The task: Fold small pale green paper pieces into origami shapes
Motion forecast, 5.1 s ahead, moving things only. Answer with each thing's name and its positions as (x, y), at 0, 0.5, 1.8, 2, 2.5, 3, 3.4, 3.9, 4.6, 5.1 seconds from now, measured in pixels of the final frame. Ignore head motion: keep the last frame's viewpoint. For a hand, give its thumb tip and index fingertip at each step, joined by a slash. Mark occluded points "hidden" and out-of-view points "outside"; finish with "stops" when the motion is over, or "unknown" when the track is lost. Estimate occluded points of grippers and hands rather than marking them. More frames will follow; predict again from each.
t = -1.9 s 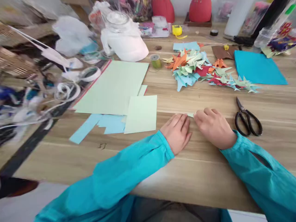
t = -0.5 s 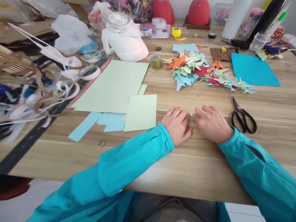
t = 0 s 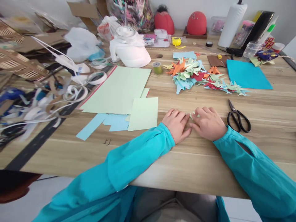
small pale green folded paper: (192, 115) (193, 115) (197, 110) (202, 114) (203, 120) stops
left hand: (192, 129)/(190, 116) (190, 128)/(184, 114) (196, 117)/(189, 116) (199, 121)/(197, 114) (197, 126)/(194, 123) (198, 125)/(198, 124) (198, 125)/(196, 126) (198, 126)/(195, 128) (198, 127)/(193, 129) (199, 126)/(195, 127)
right hand: (191, 125)/(193, 117) (191, 125)/(192, 116) (197, 120)/(195, 110) (196, 119)/(208, 95) (195, 126)/(197, 123) (199, 126)/(198, 120) (197, 126)/(197, 120) (196, 128)/(197, 120) (195, 129)/(196, 124) (203, 114)/(198, 124)

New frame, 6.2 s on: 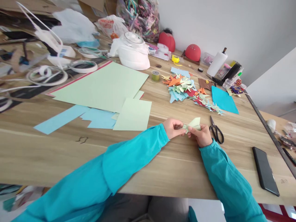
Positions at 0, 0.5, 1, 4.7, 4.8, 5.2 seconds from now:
small pale green folded paper: (193, 125) (193, 127) (194, 125) (204, 126) stops
left hand: (188, 132)/(184, 134) (189, 131)/(181, 135) (188, 131)/(185, 133) (195, 133)/(189, 136) (195, 134)/(189, 136) (194, 131)/(193, 133)

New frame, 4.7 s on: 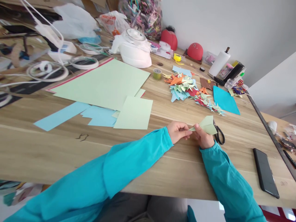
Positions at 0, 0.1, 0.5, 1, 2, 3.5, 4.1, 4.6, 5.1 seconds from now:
small pale green folded paper: (205, 126) (205, 126) (207, 124) (203, 127) (197, 126) (195, 121) (200, 118) (181, 123) (177, 135)
left hand: (196, 134)/(190, 136) (197, 134)/(190, 136) (195, 131)/(195, 133) (197, 135)/(191, 139) (194, 136)/(191, 135) (191, 124)/(186, 126) (185, 113)/(184, 118) (189, 121)/(188, 120) (184, 134)/(184, 134)

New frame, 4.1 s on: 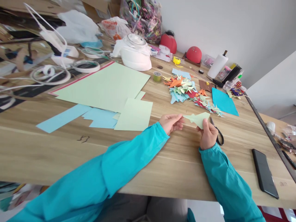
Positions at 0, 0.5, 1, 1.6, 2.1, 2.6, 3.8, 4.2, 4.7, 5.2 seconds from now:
small pale green folded paper: (199, 120) (181, 124) (177, 136) (177, 129) (178, 129) (181, 130) (179, 129) (181, 125) (179, 130) (178, 130)
left hand: (184, 115)/(184, 119) (188, 122)/(187, 122) (184, 136)/(183, 135) (178, 130)/(180, 130) (178, 129)/(180, 128) unknown
right hand: (204, 120)/(198, 126) (181, 139)/(180, 131) (185, 130)/(183, 132) (183, 132)/(181, 132) (184, 130)/(181, 131) (183, 129)/(182, 131) (183, 130)/(183, 131) (183, 130)/(184, 133) (183, 129)/(181, 133) (183, 130)/(181, 131)

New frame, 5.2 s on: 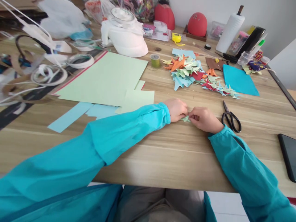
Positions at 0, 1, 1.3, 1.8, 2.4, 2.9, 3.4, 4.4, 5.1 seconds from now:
left hand: (185, 117)/(186, 118) (186, 119)/(182, 121) (186, 120)/(183, 120) (185, 119)/(182, 119) (184, 121)/(184, 120) (185, 120)/(183, 120) (185, 120)/(185, 121) (187, 123)/(186, 123) (188, 123)/(188, 123)
right hand: (191, 118)/(189, 120) (189, 119)/(188, 122) (189, 120)/(190, 124) (190, 120)/(187, 123) (191, 120)/(190, 123) (188, 123)/(192, 129) (188, 123)/(191, 130) (194, 122)/(193, 123) (193, 124)/(191, 119)

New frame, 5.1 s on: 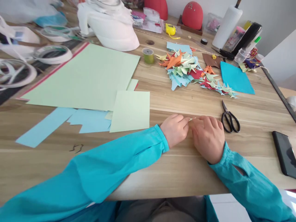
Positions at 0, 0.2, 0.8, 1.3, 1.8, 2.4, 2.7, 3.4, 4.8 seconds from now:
right hand: (194, 127)/(192, 121) (192, 127)/(189, 122) (195, 126)/(191, 122) (195, 119)/(196, 112) (194, 119)/(197, 107) (196, 119)/(197, 107) (198, 117)/(197, 107) (197, 116)/(197, 107) (193, 115)/(197, 107)

